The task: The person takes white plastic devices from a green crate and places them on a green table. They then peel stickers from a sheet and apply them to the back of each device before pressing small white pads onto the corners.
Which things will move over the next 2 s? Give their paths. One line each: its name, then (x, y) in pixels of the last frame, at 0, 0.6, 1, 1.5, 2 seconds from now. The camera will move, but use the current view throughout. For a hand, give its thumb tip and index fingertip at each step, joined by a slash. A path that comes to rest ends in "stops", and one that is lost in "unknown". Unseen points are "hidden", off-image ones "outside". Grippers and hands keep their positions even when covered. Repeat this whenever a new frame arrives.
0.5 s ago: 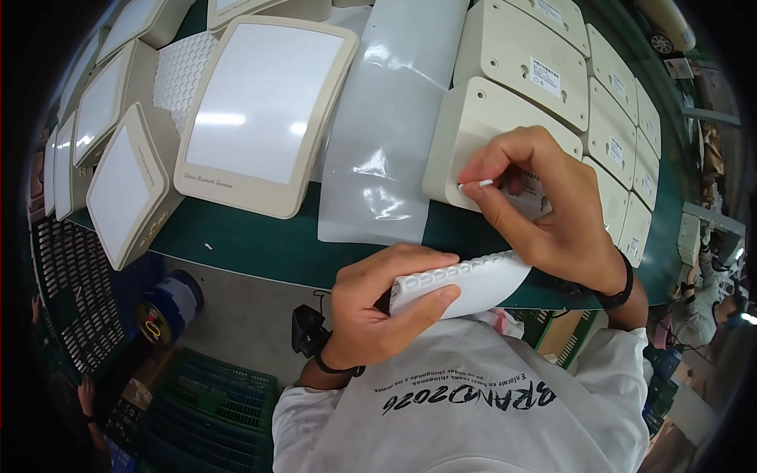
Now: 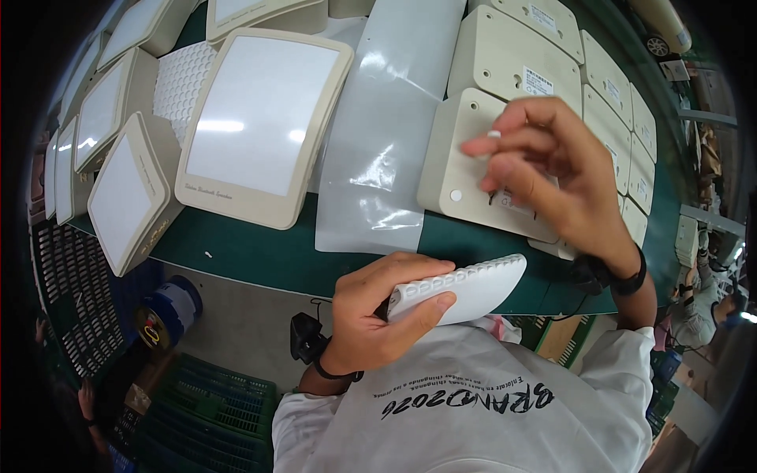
small round white pad: (493, 135) (485, 121) (480, 113) (474, 104) (474, 104)
left hand: (445, 299)/(446, 266) (445, 302)/(442, 268) (444, 299)/(439, 265) (427, 291)/(416, 259) (471, 292)/(460, 263)
right hand: (500, 166)/(497, 146) (487, 115)/(485, 102) (503, 141)/(480, 108) (511, 270)/(501, 235) (524, 271)/(533, 268)

